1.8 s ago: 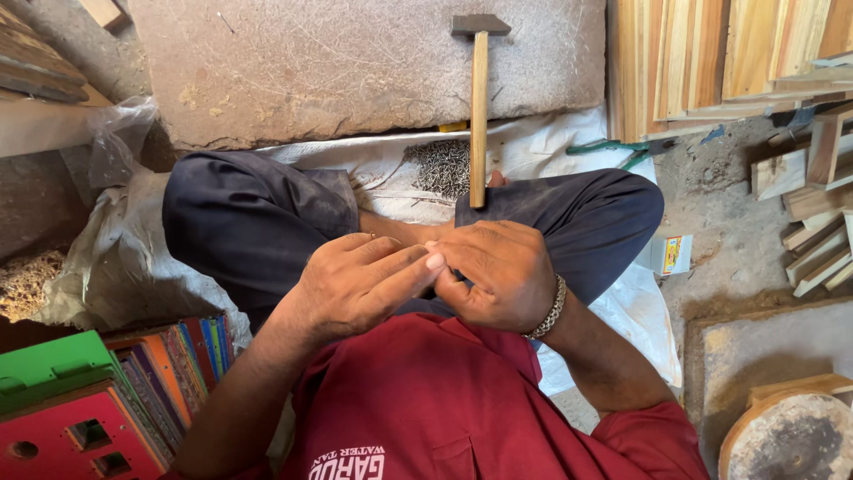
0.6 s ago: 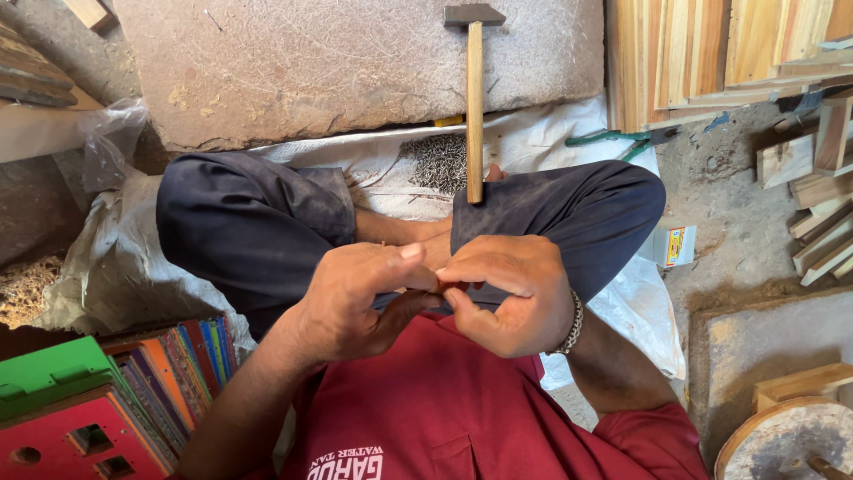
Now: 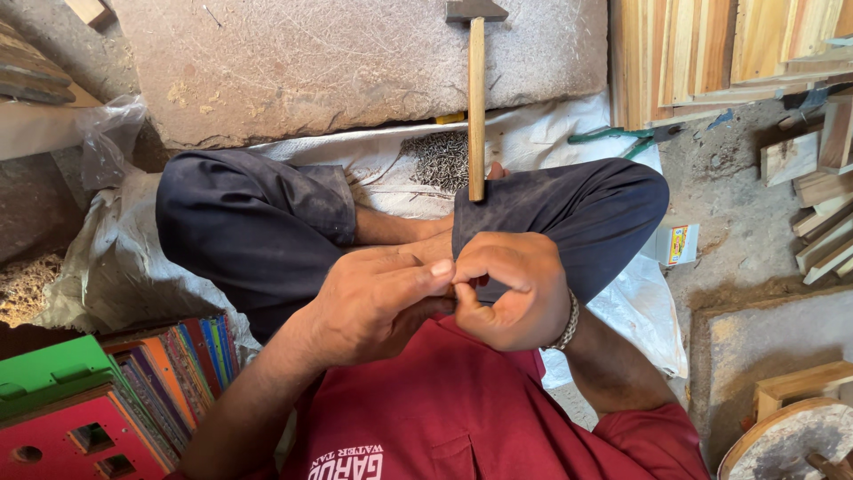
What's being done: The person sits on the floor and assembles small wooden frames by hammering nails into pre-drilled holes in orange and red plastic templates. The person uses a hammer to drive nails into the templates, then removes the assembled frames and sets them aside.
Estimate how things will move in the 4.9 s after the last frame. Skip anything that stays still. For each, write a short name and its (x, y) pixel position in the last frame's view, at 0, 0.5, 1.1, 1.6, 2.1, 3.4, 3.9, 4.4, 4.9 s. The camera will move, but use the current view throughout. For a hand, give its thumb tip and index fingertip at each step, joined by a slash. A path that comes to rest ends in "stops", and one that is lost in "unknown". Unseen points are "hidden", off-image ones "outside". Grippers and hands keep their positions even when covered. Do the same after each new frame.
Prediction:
small tan adhesive bandage: hidden (449, 308) (422, 308) (415, 310) (414, 285) (428, 243) (439, 241) stops
left hand: (449, 308)/(448, 268) (445, 326)/(427, 261) (414, 326)/(394, 228) (409, 324)/(391, 225) (409, 294)/(377, 172) (419, 247)/(378, 186) (426, 254)/(382, 183) (422, 249)/(383, 176) (420, 247)/(380, 174)
right hand: (461, 285)/(463, 279) (458, 289)/(455, 297) (431, 288)/(438, 297) (416, 297)/(413, 303) (404, 287)/(405, 300) (451, 270)/(441, 266) (434, 265)/(447, 222) (447, 237)/(441, 234) (453, 231)/(440, 233)

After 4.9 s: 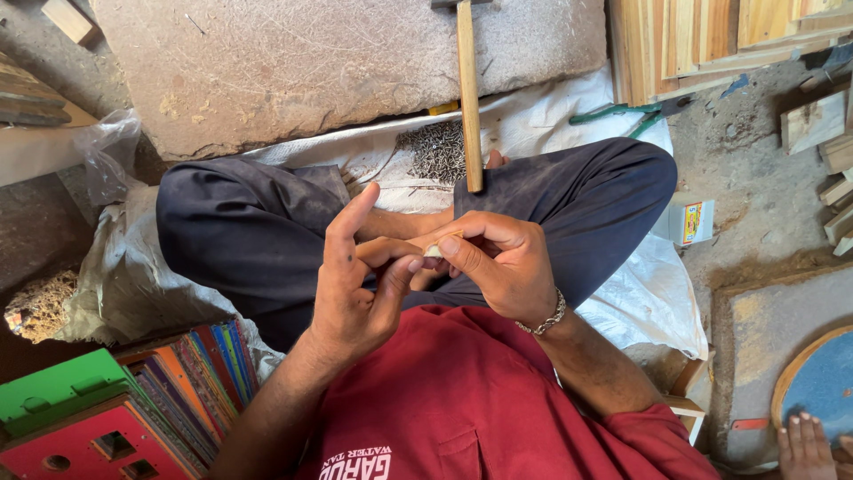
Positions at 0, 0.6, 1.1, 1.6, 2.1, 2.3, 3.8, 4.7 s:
small tan adhesive bandage: (433, 251) (435, 261) (437, 272) (436, 279) (438, 283) (439, 280) (455, 300) (438, 237)
left hand: (415, 258)/(366, 190) (407, 273)/(365, 199) (401, 287)/(363, 215) (403, 294)/(365, 234) (413, 297)/(369, 264) (418, 299)/(369, 263) (467, 321)/(492, 397) (436, 253)/(436, 221)
right hand: (447, 240)/(436, 241) (452, 243)/(439, 248) (457, 252)/(442, 260) (454, 252)/(438, 266) (452, 256)/(440, 281) (452, 256)/(440, 282) (455, 268)/(446, 291) (473, 244)/(471, 232)

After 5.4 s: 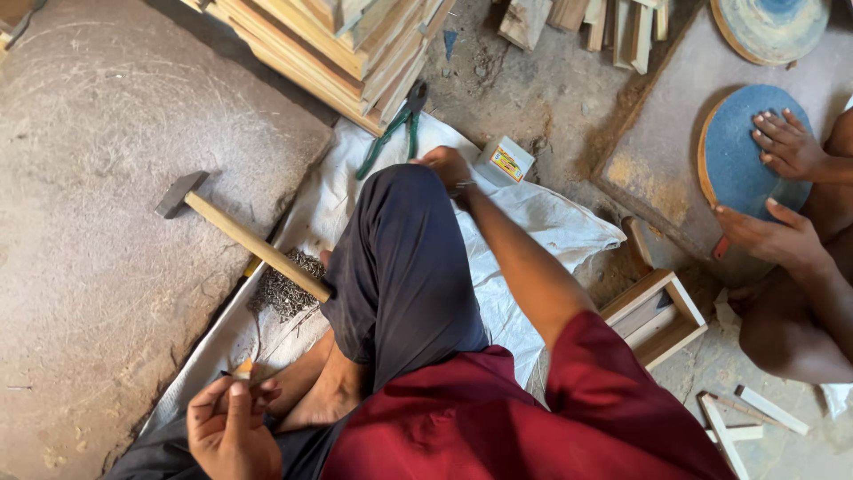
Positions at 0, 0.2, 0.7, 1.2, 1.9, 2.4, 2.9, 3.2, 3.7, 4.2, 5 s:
green-handled pliers: (399, 129) (399, 129) (486, 169) (499, 210) (539, 328) hidden hidden hidden hidden hidden hidden
small tan adhesive bandage: (244, 369) (256, 385) hidden hidden (253, 371) (261, 403) (274, 398) (256, 392) hidden hidden hidden
left hand: (238, 388)/(230, 383) (253, 400)/(238, 383) (270, 368)/(276, 362) (283, 365)/(278, 354) (258, 380)/(175, 379) (246, 413)/(174, 396) (269, 415)/(234, 391) (266, 396)/(219, 378) (269, 389)/(234, 370) (262, 369)/(247, 364) (195, 427)/(161, 422)
right hand: (405, 160)/(419, 165) (389, 161)/(407, 169) (500, 192)/(498, 188) (632, 171)/(635, 155) (346, 340)/(348, 339) (276, 395)/(266, 390) (290, 386)/(279, 380) (271, 408)/(257, 395) (290, 349)/(291, 347) outside (335, 325)/(321, 299)

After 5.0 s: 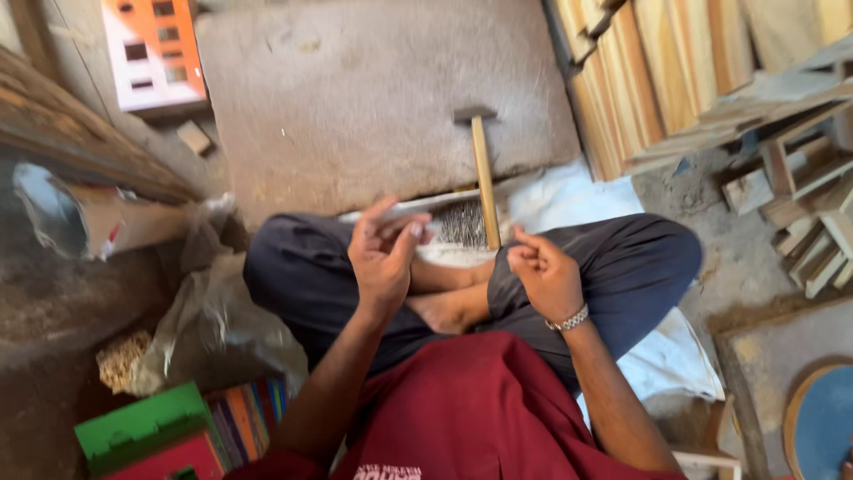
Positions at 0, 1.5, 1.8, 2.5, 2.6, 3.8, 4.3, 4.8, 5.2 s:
wooden-handled hammer: (484, 172) (551, 64) (512, 89) (534, 130) (534, 130) (534, 130) (498, 155) (468, 174) (485, 165)
shallow wooden box frame: hidden hidden (451, 62) (378, 99) (378, 99) (352, 126) (376, 134) (370, 125) (359, 109)
right hand: (512, 262)/(516, 239) (496, 132)/(520, 94) (480, 155)/(498, 120) (419, 247)/(410, 257) (414, 253)/(403, 258) (453, 238)/(464, 239) (508, 189)/(528, 168) (476, 208)/(470, 204) (477, 206)/(481, 184)

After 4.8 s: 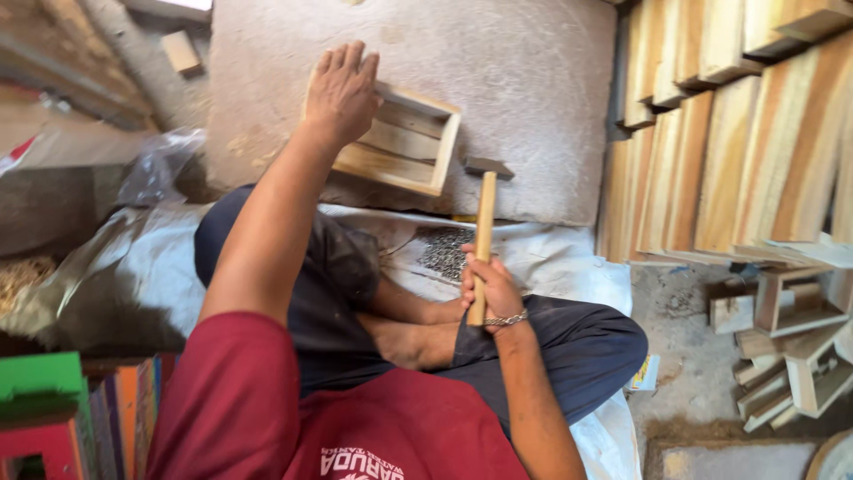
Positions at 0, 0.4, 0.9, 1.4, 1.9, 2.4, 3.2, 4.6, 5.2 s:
wooden-handled hammer: (484, 237) (502, 237) (540, 202) (484, 250) (371, 204) (527, 219) (528, 205) (529, 160) (529, 160)
red plastic template with cutouts: (33, 453) (33, 453) (33, 453) (33, 453) (33, 453) (33, 453) outside (377, 113) (381, 107)
shallow wooden box frame: (386, 133) (382, 114) (381, 148) (385, 134) (426, 129) (398, 162) (387, 140) stops
left hand: (375, 100)/(369, 62) (374, 95)/(373, 83) (376, 136)/(379, 102) (355, 164)/(298, 102) (368, 144)/(359, 124) (357, 159)/(328, 140) outside (314, 118)/(305, 111) (311, 80)/(318, 70)
right hand: (473, 256)/(467, 249) (475, 256)/(485, 232) (510, 246)/(545, 207) (471, 293)/(496, 246) (402, 255)/(402, 200) (511, 242)/(538, 203) (516, 233)/(535, 214) (438, 164)/(452, 128) (439, 158)/(440, 136)

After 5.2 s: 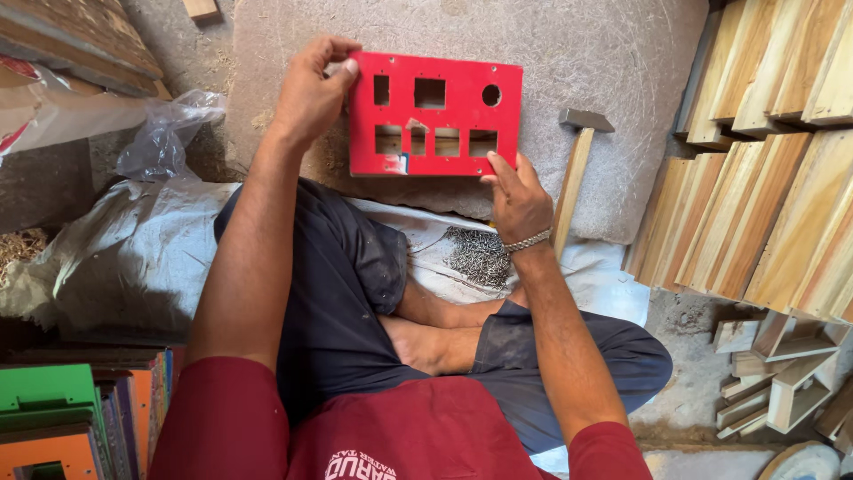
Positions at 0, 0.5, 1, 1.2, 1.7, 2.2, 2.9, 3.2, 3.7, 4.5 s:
small metal nail: hidden hidden hidden hidden hidden hidden (483, 283) (499, 292) (483, 124) (508, 68)
left hand: (352, 67)/(360, 54) (352, 68)/(356, 46) (337, 88)/(343, 83) (348, 117)/(349, 111) (377, 164)/(372, 155) (479, 286)/(478, 284) (481, 285)/(478, 284) (497, 288)/(490, 289) (483, 122)/(488, 114) (504, 69)/(505, 67)
right hand: (486, 178)/(492, 154) (490, 176)/(492, 153) (487, 173)/(532, 130) (480, 174)/(534, 132) (535, 206)/(574, 171) (547, 251)/(584, 234) (546, 248)/(584, 232) (548, 247)/(584, 231) (544, 243)/(576, 225) (562, 226)/(552, 210)

